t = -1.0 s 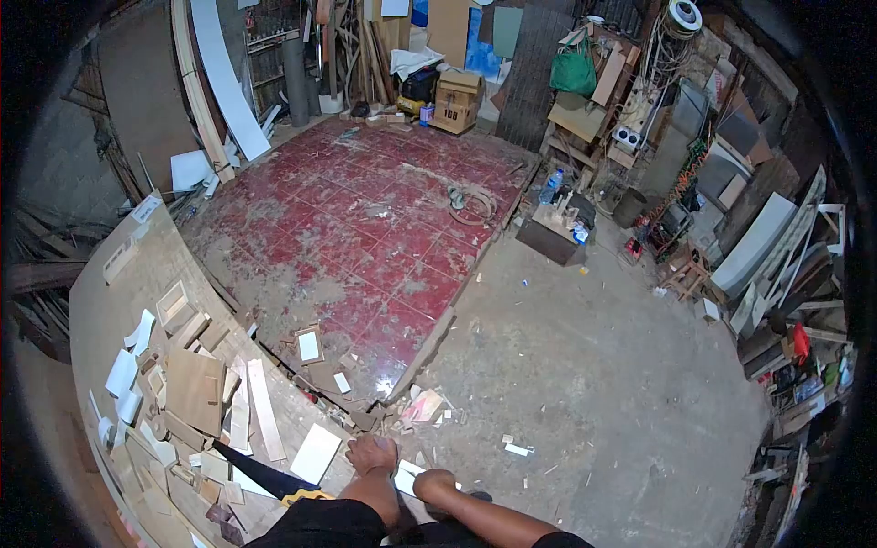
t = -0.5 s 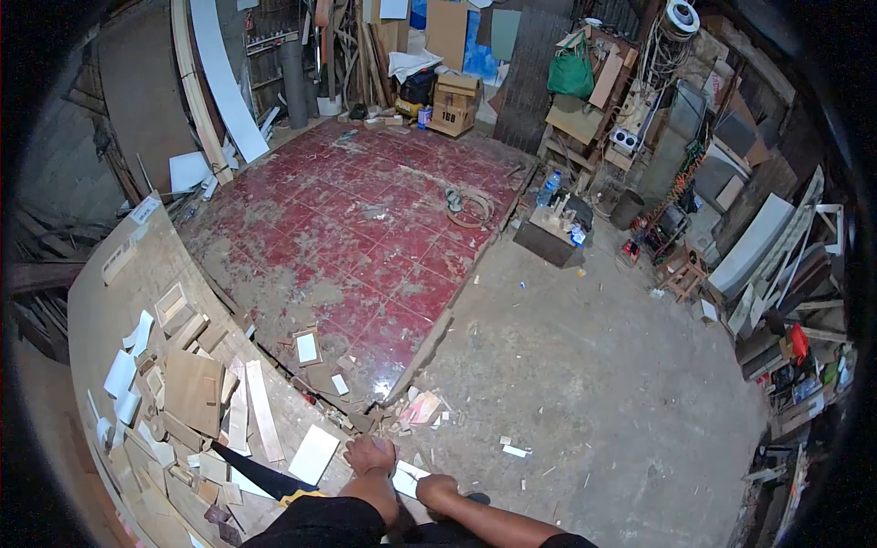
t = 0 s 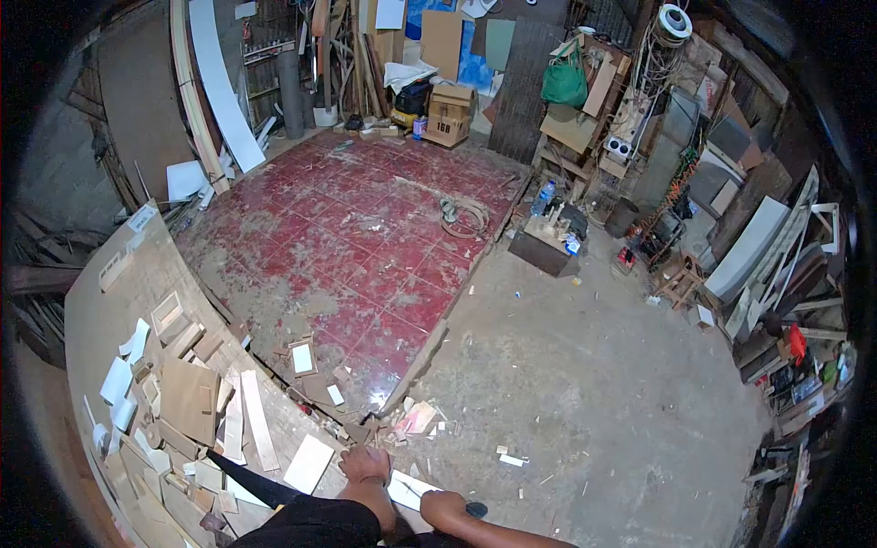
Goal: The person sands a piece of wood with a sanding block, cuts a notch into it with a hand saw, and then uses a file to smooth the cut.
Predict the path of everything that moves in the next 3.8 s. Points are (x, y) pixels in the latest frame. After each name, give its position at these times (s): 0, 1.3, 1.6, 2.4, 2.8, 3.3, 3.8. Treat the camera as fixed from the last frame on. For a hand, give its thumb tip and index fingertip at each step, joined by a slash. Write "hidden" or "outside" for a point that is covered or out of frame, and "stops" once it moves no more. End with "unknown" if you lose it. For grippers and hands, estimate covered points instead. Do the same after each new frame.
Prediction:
right hand: (426, 502)/(432, 505) (411, 494)/(411, 494) (417, 499)/(418, 499) (419, 496)/(422, 497) (417, 496)/(418, 497) (420, 497)/(423, 498) (423, 500)/(425, 500)

